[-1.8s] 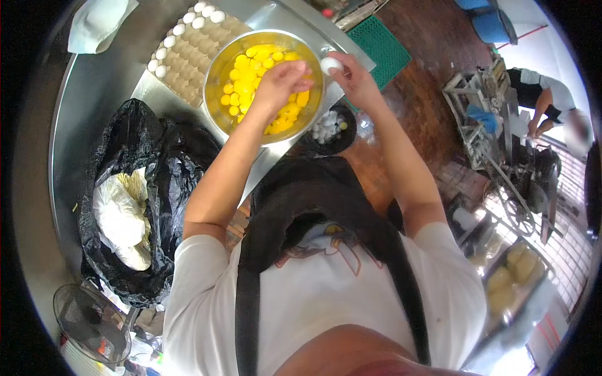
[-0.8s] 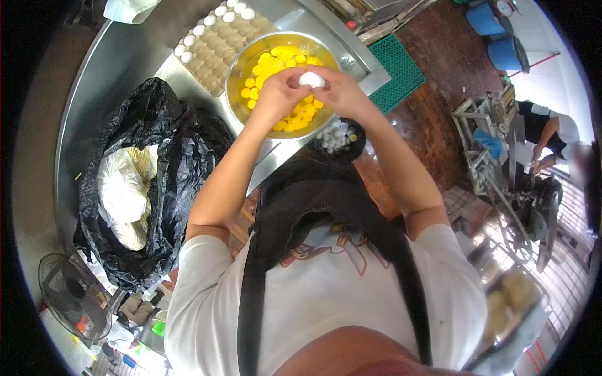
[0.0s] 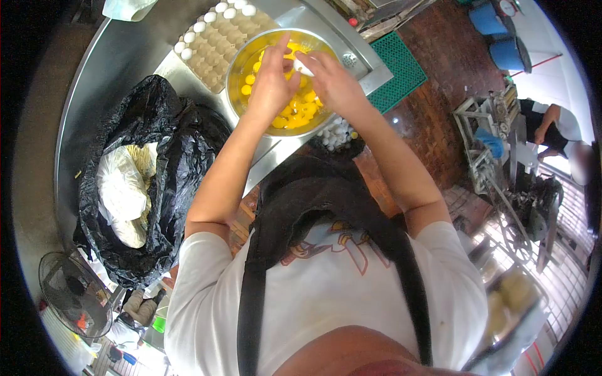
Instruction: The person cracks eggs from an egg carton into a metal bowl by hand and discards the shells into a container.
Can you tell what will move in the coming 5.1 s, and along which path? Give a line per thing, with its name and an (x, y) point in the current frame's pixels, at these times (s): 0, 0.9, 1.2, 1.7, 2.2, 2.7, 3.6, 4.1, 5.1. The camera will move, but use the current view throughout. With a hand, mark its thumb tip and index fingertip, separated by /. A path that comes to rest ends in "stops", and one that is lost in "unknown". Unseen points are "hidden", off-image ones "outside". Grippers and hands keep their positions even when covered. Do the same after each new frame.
white egg: (248, 10) (251, 9) outside (356, 63) (334, 63) (290, 76) (357, 118) hidden hidden
white egg: (229, 13) (229, 13) (229, 13) (229, 13) (229, 13) (229, 13) (229, 13) (229, 5) (335, 71)
left hand: (297, 74)/(290, 39) (253, 13)/(242, 6) (266, 3)/outside (322, 63)/(319, 57) (315, 76)/(312, 59) (286, 84)/(282, 71) (239, 27)/(231, 19) (236, 9)/(226, 2) (319, 84)/(315, 68)
right hand: (315, 81)/(302, 55) (371, 124)/(377, 117) (360, 93)/(366, 72) (355, 73)/(358, 55) (342, 62)/(335, 57) (295, 87)/(291, 65) (356, 125)/(357, 117) (366, 101)/(374, 85) (338, 63)/(332, 60)

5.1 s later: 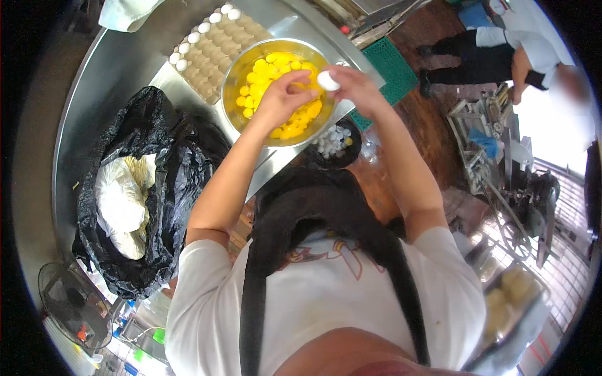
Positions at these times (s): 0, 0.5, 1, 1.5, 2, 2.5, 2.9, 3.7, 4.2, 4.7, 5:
white egg: (328, 81) (298, 87) (293, 82) (286, 78) (345, 108) hidden hidden hidden hidden hidden hidden
white egg: (234, 14) (234, 14) (234, 14) (234, 14) (234, 14) (237, 13) (315, 64) (344, 80) (305, 88) (294, 82) (291, 77)
left hand: (313, 93)/(308, 78) (297, 94)/(292, 82) (287, 91)/(285, 76) (281, 82)/(273, 60) (247, 44)/(242, 33) (238, 15)/(233, 7) (307, 62)/(303, 56) (308, 94)/(305, 84) (300, 97)/(298, 86) (289, 90)/(284, 76) (286, 88)/(285, 72)
right hand: (331, 73)/(325, 69) (300, 99)/(296, 77) (298, 95)/(291, 74) (298, 91)/(279, 65) (352, 112)/(346, 103) (364, 140)/(368, 132) (332, 89)/(341, 62) (346, 80)/(342, 67) (305, 100)/(302, 80) (299, 94)/(296, 69) (307, 87)/(290, 63)

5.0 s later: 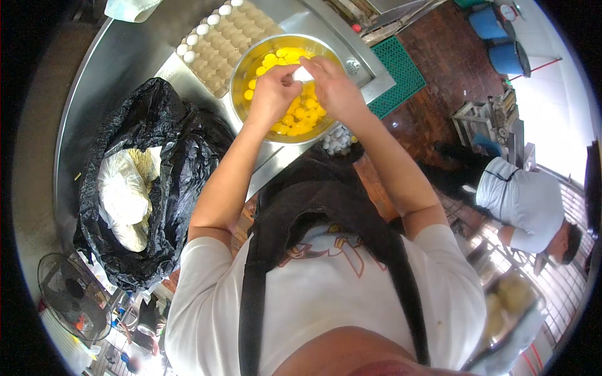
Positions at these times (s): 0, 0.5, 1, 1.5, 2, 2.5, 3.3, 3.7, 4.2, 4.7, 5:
white egg: (303, 74) (358, 100) hidden hidden hidden hidden hidden hidden hidden hidden hidden
white egg: (225, 10) (225, 10) (225, 10) (225, 10) (225, 10) (225, 10) (225, 10) (226, 7) (227, 7) (363, 95) (362, 82)
left hand: (298, 85)/(297, 69) (354, 112)/(351, 93) (356, 104)/(360, 110) (327, 71)/(354, 92) (369, 109)/(361, 119) (366, 109)/(359, 120) (255, 5)/(252, 2) (229, 11)/(224, 5) (231, 10)/(223, 4) (360, 92)/(360, 92) (340, 84)/(333, 74)
right hand: (319, 85)/(303, 61) (358, 113)/(360, 86) (374, 124)/(378, 108) (356, 108)/(351, 91) (386, 146)/(389, 121) (375, 147)/(379, 132) (373, 144)/(378, 130) (380, 141)/(382, 132) (377, 132)/(379, 120) (358, 105)/(365, 80) (361, 87)/(360, 72)

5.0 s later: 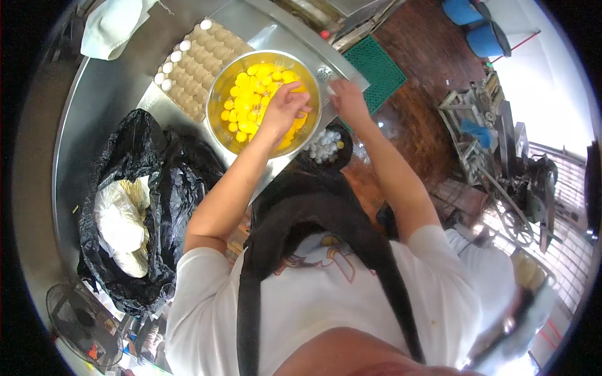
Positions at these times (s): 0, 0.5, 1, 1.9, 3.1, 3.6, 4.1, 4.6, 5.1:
white egg: (333, 89) (307, 98) (283, 102) (339, 128) hidden hidden hidden hidden hidden
white egg: (206, 24) (206, 24) (206, 24) (206, 24) (334, 84) (314, 89) (291, 97) (286, 96) (280, 92)
left hand: (307, 96)/(301, 86) (304, 111)/(301, 94) (279, 111)/(275, 98) (240, 53)/(223, 35) (283, 81)/(286, 82) (295, 105)/(292, 90) (283, 116)/(280, 102) (271, 113)/(265, 102) (258, 108)/(257, 94)
right hand: (333, 95)/(330, 80) (310, 87)/(303, 87) (284, 114)/(280, 93) (339, 133)/(340, 123) (329, 90)/(330, 75) (312, 84)/(310, 77) (290, 120)/(284, 98) (279, 116)/(278, 97) (280, 111)/(266, 88)

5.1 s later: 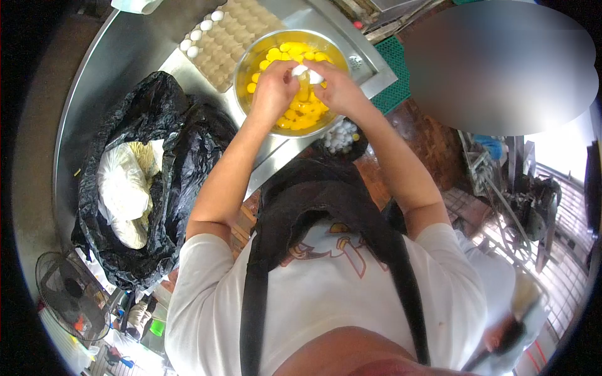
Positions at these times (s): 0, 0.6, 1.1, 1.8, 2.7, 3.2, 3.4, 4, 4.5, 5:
white egg: (308, 74) (369, 120) hidden hidden hidden hidden hidden hidden hidden hidden
white egg: (217, 15) (217, 15) (217, 15) (219, 14) (359, 69) (340, 69) (326, 73) (319, 79) (316, 81) (312, 84)
left hand: (294, 79)/(295, 66) (357, 122)/(356, 116) (365, 124)/(364, 113) (222, 16)/(216, 12) (334, 73)/(321, 57) (330, 80)/(328, 66) (325, 81)/(323, 69) (316, 86)/(313, 73) (313, 89)/(309, 76) (310, 91)/(304, 76)
right hand: (316, 85)/(305, 61) (368, 132)/(370, 111) (376, 133)/(380, 117) (376, 119)/(379, 103) (358, 75)/(360, 59) (345, 57)/(339, 52) (327, 76)/(324, 60) (319, 89)/(313, 73) (320, 93)/(313, 78) (313, 95)/(306, 77)

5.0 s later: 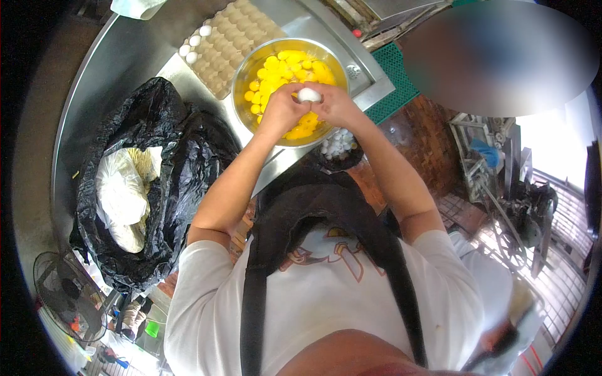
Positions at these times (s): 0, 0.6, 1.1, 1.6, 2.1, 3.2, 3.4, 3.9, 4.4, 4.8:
white egg: (309, 95) (309, 79) (363, 121) hidden hidden hidden hidden hidden hidden hidden
white egg: (205, 31) (205, 31) (205, 31) (207, 29) (347, 72) (325, 82) (320, 81) (315, 74) (363, 87) hidden
left hand: (307, 102)/(301, 87) (301, 87)/(298, 52) (248, 27)/(236, 17) (207, 31)/(207, 25) (346, 73)/(336, 56) (323, 90)/(319, 76) (316, 89)/(313, 75) (305, 80)/(303, 60) (283, 46)/(273, 26) (200, 48)/(193, 42)
right hand: (310, 106)/(304, 88) (313, 92)/(308, 65) (364, 132)/(363, 121) (382, 135)/(388, 125) (350, 87)/(358, 57) (328, 93)/(319, 77) (320, 93)/(317, 73) (325, 84)/(313, 61) (366, 96)/(360, 80) (376, 138)/(376, 129)

